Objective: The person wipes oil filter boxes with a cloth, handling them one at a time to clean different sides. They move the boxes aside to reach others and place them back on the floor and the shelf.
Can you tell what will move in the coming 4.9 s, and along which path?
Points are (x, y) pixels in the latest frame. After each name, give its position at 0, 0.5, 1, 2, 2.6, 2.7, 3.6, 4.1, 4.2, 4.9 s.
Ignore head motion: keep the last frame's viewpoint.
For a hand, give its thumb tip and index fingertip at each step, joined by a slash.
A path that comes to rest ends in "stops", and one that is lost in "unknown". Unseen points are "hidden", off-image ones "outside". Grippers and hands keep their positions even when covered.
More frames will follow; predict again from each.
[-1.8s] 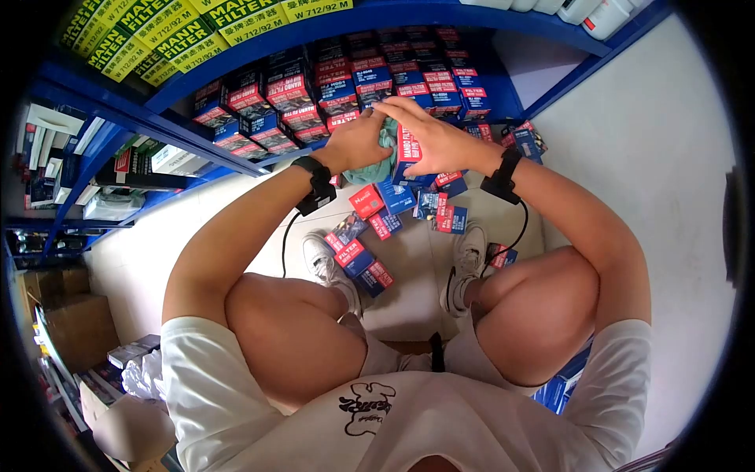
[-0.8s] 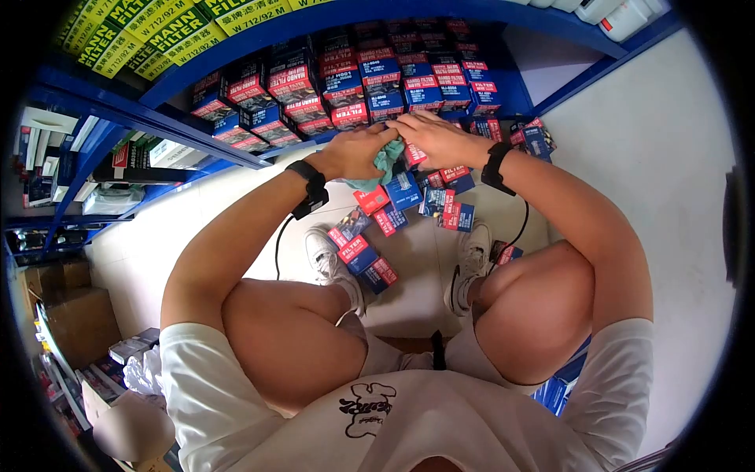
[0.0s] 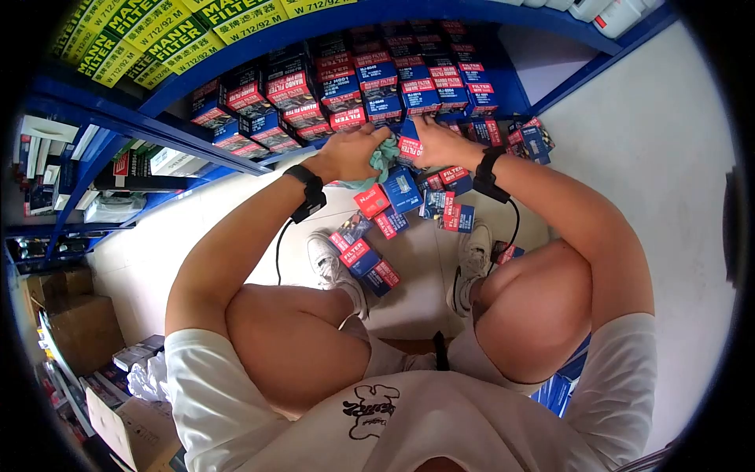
green cloth: (381, 159) (382, 147) (394, 142) (387, 150) (384, 154) (382, 155) (383, 153) (403, 143) (398, 145) (395, 139)
large red and blue filter box: (413, 143) (413, 130) (425, 139) (421, 154) (411, 151) (410, 151) (413, 149) (423, 136) (422, 137) (431, 134)
left hand: (373, 168)/(384, 132) (381, 149)/(378, 111) (394, 148)/(395, 112) (382, 155)/(384, 119) (377, 163)/(384, 125) (376, 162)/(383, 124) (377, 163)/(385, 124) (399, 154)/(402, 115) (398, 152)/(397, 113) (394, 146)/(394, 107)
right hand: (418, 162)/(419, 118) (421, 148)/(403, 100) (431, 157)/(414, 110) (437, 175)/(415, 121) (414, 174)/(408, 111) (408, 171)/(420, 114) (416, 169)/(405, 123) (415, 161)/(415, 110) (414, 166)/(411, 113) (441, 156)/(429, 108)

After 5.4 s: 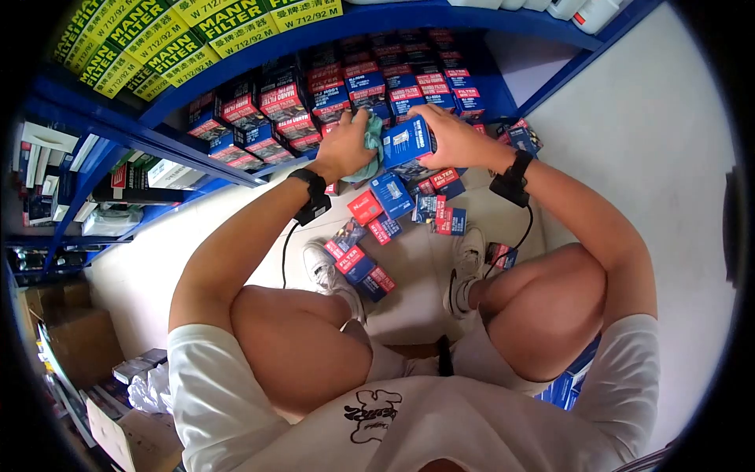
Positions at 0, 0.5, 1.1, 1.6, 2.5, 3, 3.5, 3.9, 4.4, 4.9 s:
green cloth: (370, 147) (383, 149) (393, 159) (396, 158) (397, 149) (392, 155) (393, 149) (394, 146) (376, 158) (359, 163)
large red and blue filter box: (407, 142) (425, 122) (411, 106) (418, 102) (411, 92) (410, 85) stops
left hand: (373, 146)/(364, 111) (383, 155)/(382, 111) (386, 165)/(405, 130) (394, 160)/(407, 122) (395, 149)/(400, 111) (389, 157)/(396, 119) (390, 147)/(392, 110) (394, 145)/(394, 109) (376, 162)/(377, 125) (356, 165)/(357, 129)
right hand: (423, 158)/(409, 111) (438, 138)/(423, 93) (417, 125)/(410, 84) (417, 119)/(435, 76) (416, 104)/(429, 110) (413, 125)/(410, 115) (415, 119)/(410, 110) (418, 125)/(411, 108) (416, 164)/(398, 145) (428, 170)/(426, 136)

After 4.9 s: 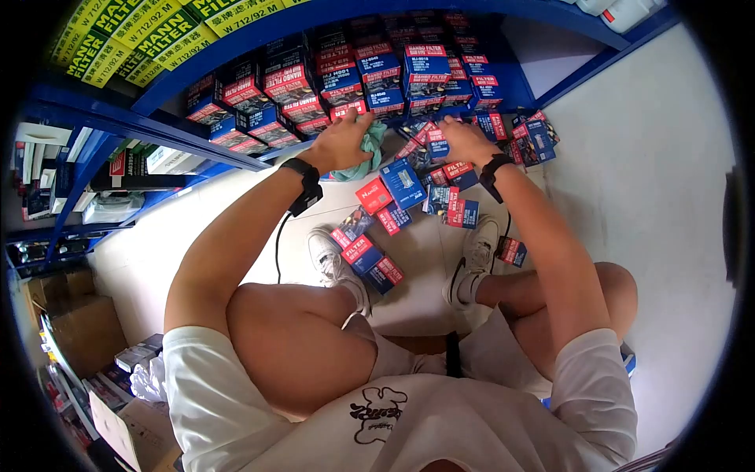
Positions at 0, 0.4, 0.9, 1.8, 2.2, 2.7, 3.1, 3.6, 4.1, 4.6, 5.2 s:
green cloth: (369, 150) (371, 152) (371, 152) (375, 154) (376, 155) (400, 146) (406, 138) (406, 138) (401, 140) (399, 141) (424, 142)
small red and blue filter box: (438, 144) (437, 151) (439, 154) (440, 150) (442, 155) (472, 149) stops
red and blue filter box with white label: (511, 250) (511, 250) (511, 250) (511, 250) (511, 250) (511, 250) (511, 250) (516, 248) (499, 191) (492, 185) (500, 171)
left hand: (367, 151)/(369, 113) (368, 154)/(372, 116) (367, 155)/(371, 118) (370, 157)/(374, 121) (371, 159)/(377, 123) (392, 153)/(402, 115) (399, 146)/(406, 109) (396, 149)/(403, 111) (391, 151)/(399, 114) (389, 155)/(398, 116) (413, 154)/(427, 119)
right hand: (442, 159)/(441, 123) (453, 155)/(442, 136) (453, 164)/(443, 142) (444, 165)/(442, 134) (457, 157)/(446, 141) (496, 173)/(497, 167) (508, 223)/(522, 224) (504, 246)/(510, 245) (508, 193)/(499, 177) (500, 198)/(490, 174) (513, 184)/(501, 155)

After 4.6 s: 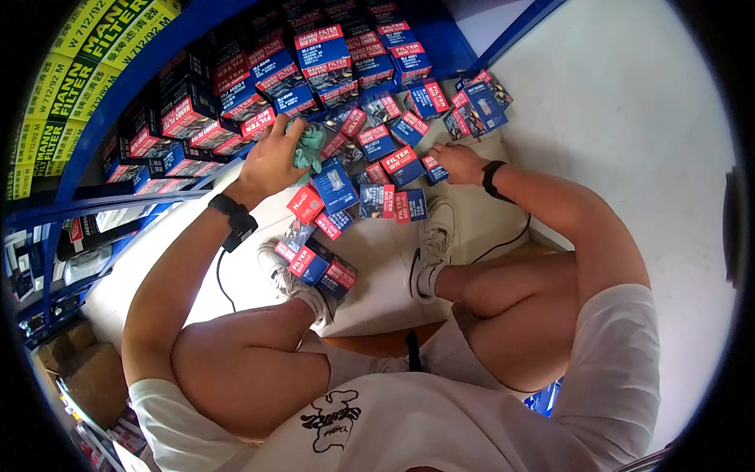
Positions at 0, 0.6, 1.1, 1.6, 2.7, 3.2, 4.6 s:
green cloth: (309, 146) (330, 144) (338, 142) (355, 144) (346, 143) (336, 145) (365, 146)
red and blue filter box with white label: (435, 166) (434, 154) (379, 140) (382, 126) (366, 126) (373, 129) (390, 128)
left hand: (301, 163)/(301, 119) (322, 160)/(326, 117) (330, 154)/(341, 111) (352, 156)/(359, 110) (342, 154)/(343, 107) (331, 155)/(329, 109) (357, 164)/(358, 114)
right hand: (451, 177)/(435, 152) (456, 164)/(438, 132) (392, 164)/(383, 116) (381, 148)/(374, 98) (362, 151)/(356, 96) (391, 147)/(392, 100) (389, 151)/(375, 99)

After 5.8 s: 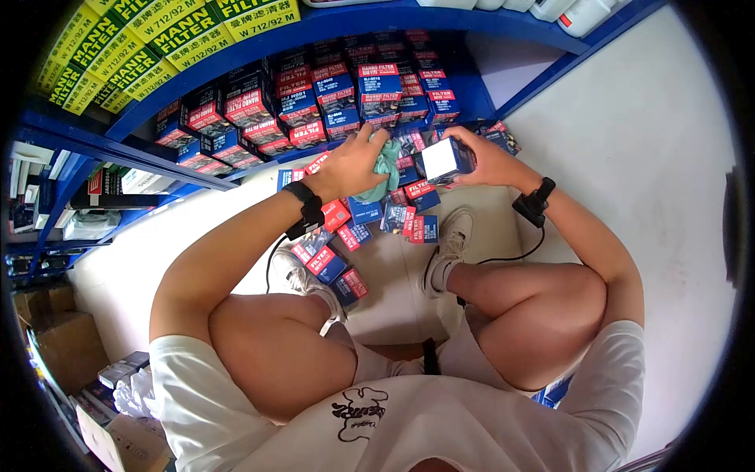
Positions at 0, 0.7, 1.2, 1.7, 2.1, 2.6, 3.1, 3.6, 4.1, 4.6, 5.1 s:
green cloth: (385, 169) (405, 158) (395, 152) (391, 152) (402, 156) (407, 165) (406, 156) (396, 146) (396, 167) (402, 160) (384, 174)
red and blue filter box with white label: (444, 162) (445, 143) (421, 144) (420, 145) (432, 144) (435, 143) (433, 149) (428, 148) (430, 140) (437, 140) (489, 127)
left hand: (382, 171)/(384, 134) (399, 166)/(401, 126) (390, 155)/(389, 116) (387, 161)/(385, 120) (396, 164)/(397, 124) (400, 172)/(410, 134) (400, 160)/(406, 120) (388, 154)/(399, 116) (392, 165)/(399, 127) (399, 170)/(405, 131) (380, 178)/(387, 142)
right hand: (459, 179)/(444, 134) (456, 159)/(440, 105) (416, 172)/(404, 119) (417, 173)/(408, 120) (428, 167)/(422, 117) (431, 166)/(425, 118) (427, 175)/(425, 122) (423, 170)/(426, 121) (425, 163)/(420, 115) (435, 161)/(430, 119) (490, 142)/(489, 107)

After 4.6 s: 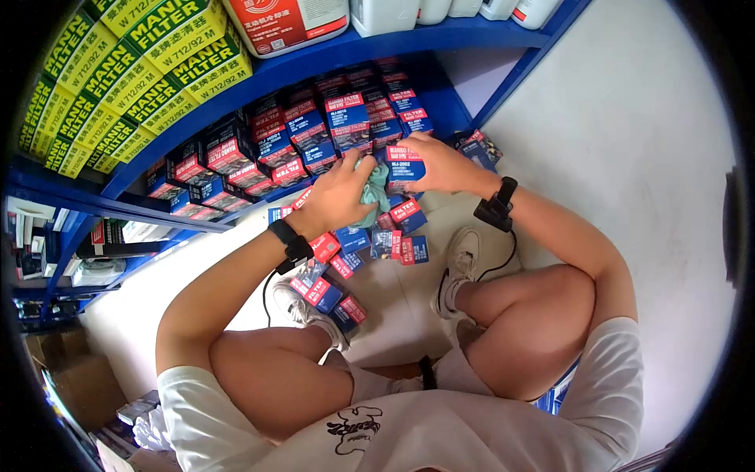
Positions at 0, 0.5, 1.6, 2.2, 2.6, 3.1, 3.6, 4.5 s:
green cloth: (374, 189) (361, 204) (364, 203) (364, 202) (363, 202) (363, 195) (342, 190) (333, 191)
red and blue filter box with white label: (406, 164) (461, 140) (438, 122) (438, 116) (436, 114) stops
left hand: (373, 199)/(372, 161) (358, 208)/(360, 173) (356, 210)/(359, 176) (356, 209)/(359, 174) (355, 209)/(358, 174) (359, 203)/(357, 166) (338, 196)/(334, 158) (330, 197)/(325, 163)
right hand: (406, 185)/(397, 144) (465, 155)/(459, 119) (451, 123)/(437, 104) (447, 142)/(441, 135) (444, 142)/(434, 121) (447, 137)/(438, 127) (422, 163)/(420, 160) (410, 188)/(399, 173)

